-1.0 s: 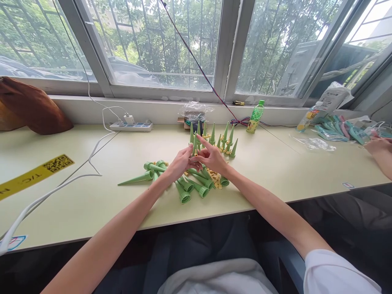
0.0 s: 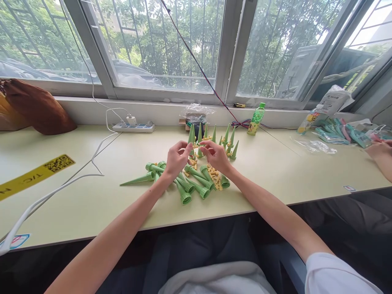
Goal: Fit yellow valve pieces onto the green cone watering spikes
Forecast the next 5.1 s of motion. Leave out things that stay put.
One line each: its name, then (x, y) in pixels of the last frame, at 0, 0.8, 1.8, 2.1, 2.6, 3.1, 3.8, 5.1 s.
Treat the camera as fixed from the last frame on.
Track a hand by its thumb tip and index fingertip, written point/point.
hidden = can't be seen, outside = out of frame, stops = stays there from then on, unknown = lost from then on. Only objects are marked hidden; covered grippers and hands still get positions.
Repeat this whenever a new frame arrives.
small yellow valve piece: hidden hidden hidden hidden hidden (196, 159) (202, 144) (197, 149)
left hand: (195, 145)/(193, 149) (188, 142)/(188, 148) (195, 148)/(192, 152) stops
right hand: (200, 148)/(199, 145) (195, 162)/(192, 162) (191, 165)/(191, 169) (192, 166)/(195, 171) (194, 166)/(196, 170) (195, 162)/(193, 164) (204, 145)/(200, 146) (200, 148)/(199, 150)

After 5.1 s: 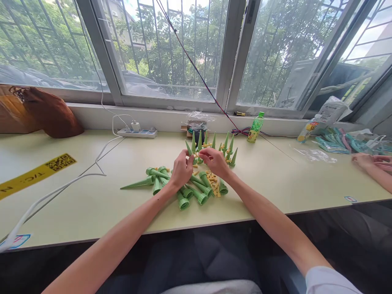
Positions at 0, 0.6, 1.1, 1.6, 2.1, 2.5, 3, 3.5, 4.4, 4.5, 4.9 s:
left hand: (194, 155)/(194, 157) (197, 157)/(196, 154) (197, 160)/(196, 152) (199, 161)/(197, 153) stops

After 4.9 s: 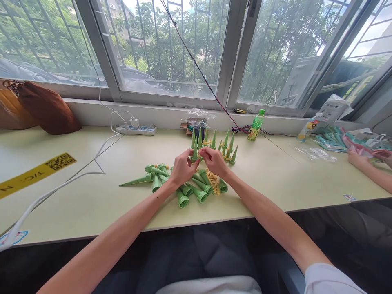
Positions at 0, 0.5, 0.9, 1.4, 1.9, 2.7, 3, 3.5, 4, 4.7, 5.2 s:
right hand: (200, 152)/(199, 156) (199, 152)/(199, 155) (199, 152)/(201, 157) (200, 151)/(202, 156) (200, 152)/(204, 159) (200, 152)/(201, 156) (199, 153)/(200, 157) (200, 151)/(206, 161) (199, 151)/(202, 158) (199, 151)/(203, 159) (199, 151)/(206, 160)

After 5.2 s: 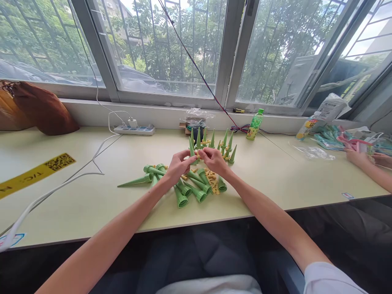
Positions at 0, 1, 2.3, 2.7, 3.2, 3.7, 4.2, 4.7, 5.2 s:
green cone watering spike: (192, 149) (198, 147) (209, 151) stops
left hand: (199, 157)/(199, 154) (199, 162)/(200, 161) (193, 157)/(198, 158) (192, 160)/(198, 160) (191, 159)/(197, 162) (191, 159)/(196, 165) (191, 161)/(196, 168) (191, 161)/(195, 168) (195, 163)/(200, 160)
right hand: (198, 151)/(204, 160) (195, 154)/(200, 157) (214, 141)/(213, 144) (213, 141)/(212, 145) (213, 140)/(215, 146) (214, 140)/(215, 146) (213, 141)/(215, 147) (210, 142)/(211, 144) (208, 143)/(209, 143)

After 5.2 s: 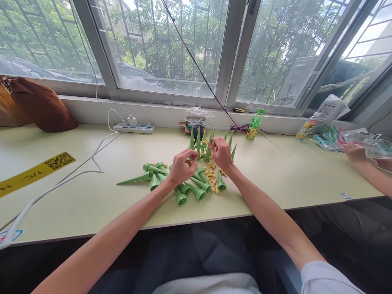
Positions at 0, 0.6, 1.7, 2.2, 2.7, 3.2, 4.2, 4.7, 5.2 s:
green cone watering spike: (208, 151) (208, 151) (207, 152) hidden hidden hidden (194, 145) stops
left hand: (195, 162)/(200, 159) (198, 157)/(200, 157) (199, 158)/(199, 158) (199, 160)/(200, 160) (197, 157)/(198, 158) (182, 139)/(187, 135) (152, 164)/(146, 170) (155, 164)/(151, 169) (158, 161)/(155, 165)
right hand: (208, 142)/(209, 142) (208, 143)/(209, 142) (209, 143)/(212, 148) (203, 146)/(207, 150) (202, 147)/(208, 155) (195, 148)/(196, 152) (196, 162)/(198, 167) stops

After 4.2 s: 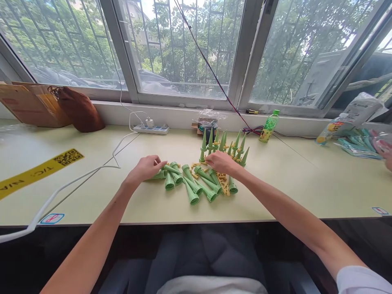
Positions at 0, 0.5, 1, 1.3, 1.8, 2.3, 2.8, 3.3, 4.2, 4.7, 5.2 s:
green cone watering spike: (173, 170) (174, 170) (177, 169) (186, 159) (202, 160) (205, 162) stops
small yellow valve piece: hidden hidden hidden (205, 159) (212, 153) (210, 156) (210, 156) (208, 160) (209, 159) (209, 159) (212, 160)
left hand: (167, 162)/(161, 168) (170, 163)/(166, 166) (173, 160)/(170, 164) (183, 149)/(180, 152) (202, 149)/(199, 151) (209, 154)/(204, 158) (210, 154)/(203, 160) (209, 152)/(203, 160) (209, 153)/(205, 160) (210, 154)/(206, 160) (212, 162)/(207, 157)
right hand: (208, 162)/(210, 167) (207, 163)/(211, 167) (206, 164)/(208, 167) (208, 162)/(211, 165) (213, 157)/(213, 158) (212, 159)/(213, 159) (211, 158)/(214, 160) (210, 161)/(212, 163) (212, 158)/(214, 162) (212, 158)/(215, 162) (213, 156)/(215, 158)

